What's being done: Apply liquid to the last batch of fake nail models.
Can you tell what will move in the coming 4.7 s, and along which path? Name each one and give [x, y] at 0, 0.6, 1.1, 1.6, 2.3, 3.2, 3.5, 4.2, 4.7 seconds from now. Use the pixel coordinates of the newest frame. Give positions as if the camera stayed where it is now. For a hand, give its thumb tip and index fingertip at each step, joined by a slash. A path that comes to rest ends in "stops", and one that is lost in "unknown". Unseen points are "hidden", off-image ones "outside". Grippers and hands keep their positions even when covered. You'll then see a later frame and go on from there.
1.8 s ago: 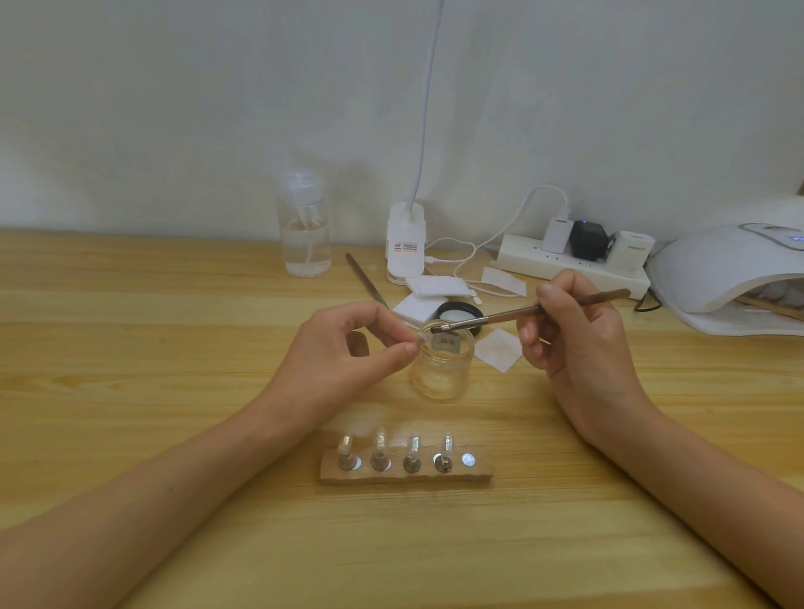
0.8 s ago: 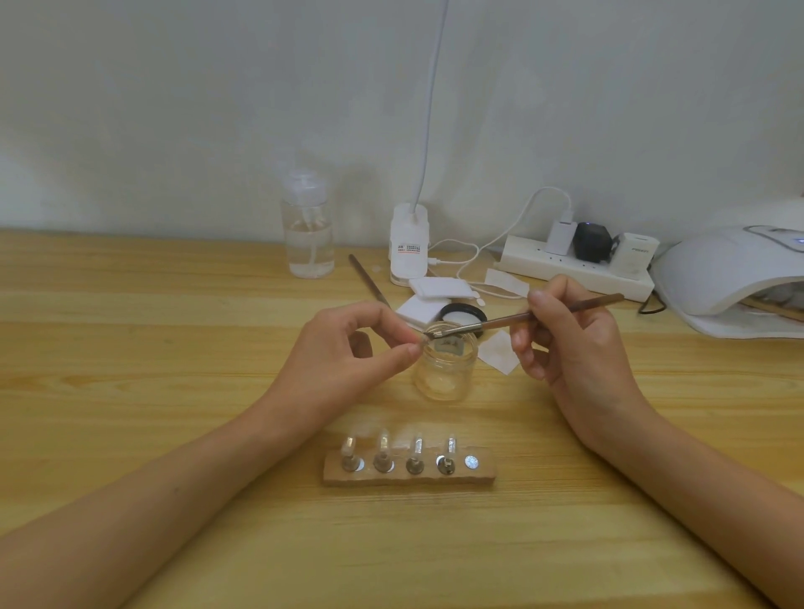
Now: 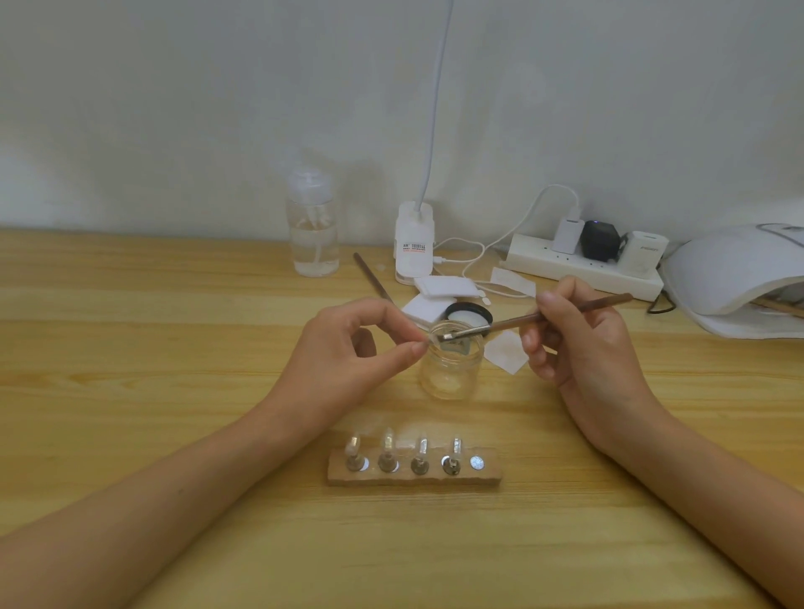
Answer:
brown-handled nail brush: [535, 318] [538, 318] [529, 316] [522, 313] [533, 317] [540, 316] [540, 318] [543, 310] [560, 310]
right hand: [537, 287]/[549, 315] [539, 288]/[552, 316] [535, 286]/[547, 315] [534, 281]/[547, 312] [531, 285]/[550, 316] [541, 285]/[556, 315] [538, 287]/[557, 318] [547, 280]/[563, 311] [558, 282]/[574, 311]

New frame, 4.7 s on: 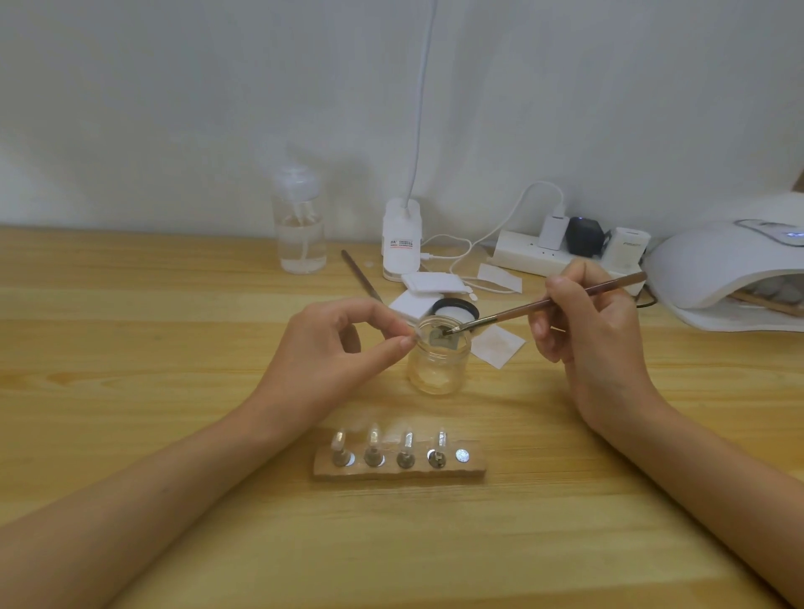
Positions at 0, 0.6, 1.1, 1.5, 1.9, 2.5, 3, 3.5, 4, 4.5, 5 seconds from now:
brown-handled nail brush: [544, 304] [595, 310] [509, 310] [513, 308] [519, 308] [524, 306] [560, 299] [599, 301] [562, 394] stops
clear fake nail on metal stand: [418, 333] [420, 333] [418, 332] [419, 333] [419, 333] [420, 334] [419, 333] [419, 332] [407, 324] [406, 323] [464, 437]
left hand: [410, 340]/[408, 342] [409, 340]/[407, 343] [409, 337]/[409, 339] [412, 338]/[411, 339] [413, 338]/[413, 339] [413, 340]/[413, 339] [412, 341]/[411, 340] [412, 343]/[410, 342] [411, 327]/[407, 320] [409, 333]/[378, 331] [377, 297]/[379, 352]
right hand: [542, 276]/[557, 305] [576, 292]/[578, 291] [523, 276]/[526, 307] [521, 274]/[526, 305] [523, 273]/[528, 305] [528, 272]/[532, 303] [563, 265]/[570, 296] [583, 277]/[586, 285] [583, 399]/[533, 389] [393, 354]/[398, 334] [451, 460]/[462, 443]

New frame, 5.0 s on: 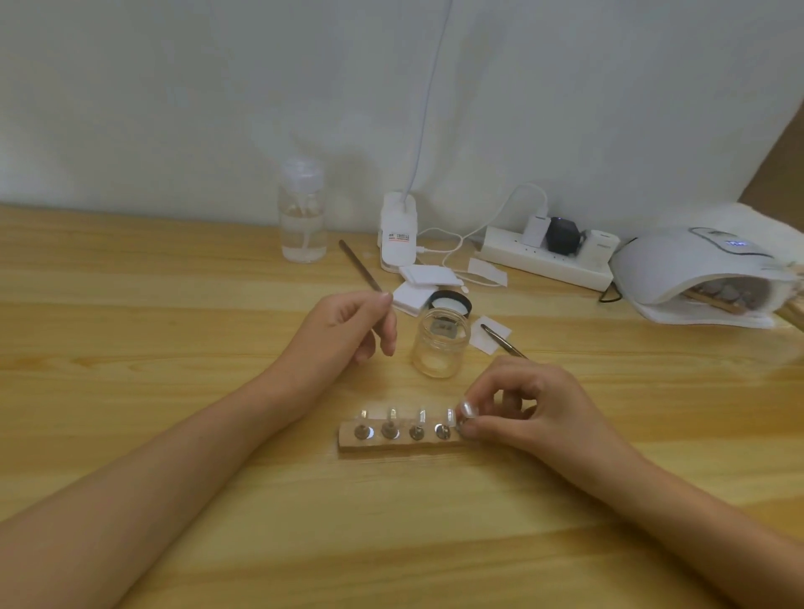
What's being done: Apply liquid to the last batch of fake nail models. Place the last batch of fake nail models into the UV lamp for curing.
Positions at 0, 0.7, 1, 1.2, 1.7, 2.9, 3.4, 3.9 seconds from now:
clear fake nail on metal stand: [467, 413] [722, 365] [722, 340] [725, 339] [715, 331] [712, 328] [768, 331] hidden
wooden holder with fake nails: [412, 434] [666, 365] [680, 341] [681, 342] [673, 339] [671, 338] [720, 331] [715, 302]
wooden holder with fake nails: [714, 300] [714, 300] [714, 300] [714, 300] [786, 340] outside stops
left hand: [388, 291]/[391, 340] [692, 389]/[653, 305] [652, 352]/[640, 320] [637, 337]/[639, 323] [636, 340]/[631, 327] [642, 340]/[634, 325] [649, 346]/[634, 317] [652, 347]/[634, 321]
right hand: [456, 432]/[466, 418] [700, 393]/[718, 367] [709, 362]/[716, 339] [751, 321]/[758, 302] [799, 375]/outside [790, 334]/[773, 320] [763, 353]/[768, 330] [797, 303]/[787, 309]

